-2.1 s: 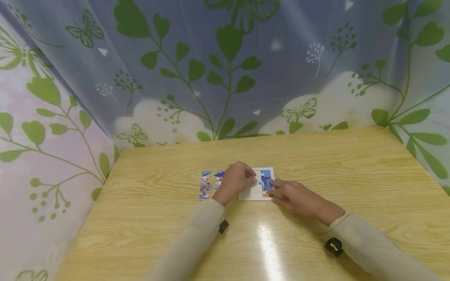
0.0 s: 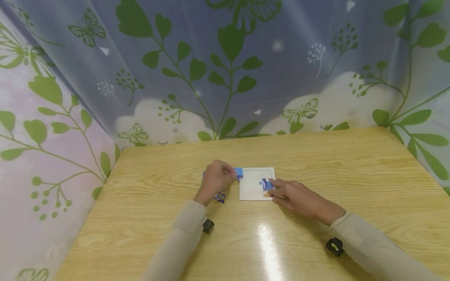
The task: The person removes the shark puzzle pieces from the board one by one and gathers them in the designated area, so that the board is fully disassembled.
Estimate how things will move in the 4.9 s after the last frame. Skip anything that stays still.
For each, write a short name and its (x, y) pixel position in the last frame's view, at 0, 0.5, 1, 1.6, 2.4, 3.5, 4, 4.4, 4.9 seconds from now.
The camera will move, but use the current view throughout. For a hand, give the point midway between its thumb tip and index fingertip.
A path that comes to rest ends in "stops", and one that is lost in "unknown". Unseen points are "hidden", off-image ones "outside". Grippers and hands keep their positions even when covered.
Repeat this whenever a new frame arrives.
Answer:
blue and white shark puzzle piece: (267, 184) (267, 184) (267, 184) (267, 184) (268, 183) (259, 181) (239, 179) (233, 182) (234, 186)
left hand: (236, 173) (231, 175) (231, 175) (251, 180) (259, 181) (251, 178) (233, 177) (227, 182) (228, 184)

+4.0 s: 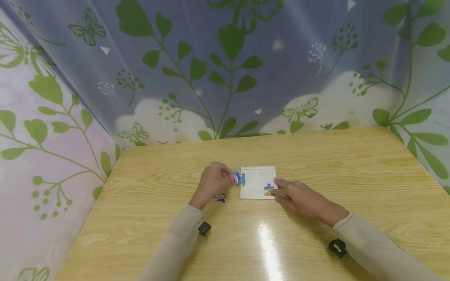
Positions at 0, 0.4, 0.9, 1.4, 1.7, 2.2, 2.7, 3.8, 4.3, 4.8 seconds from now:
blue and white shark puzzle piece: (240, 179) (233, 182) (234, 185) stops
orange and blue corner puzzle piece: (269, 191) (269, 191) (269, 191) (269, 191) (269, 191) (269, 191) (269, 191) (240, 188) (233, 198) hidden
left hand: (233, 177) (227, 181) (228, 183) (234, 182) (247, 183) (262, 186) (263, 186) (236, 182) (229, 191) unknown

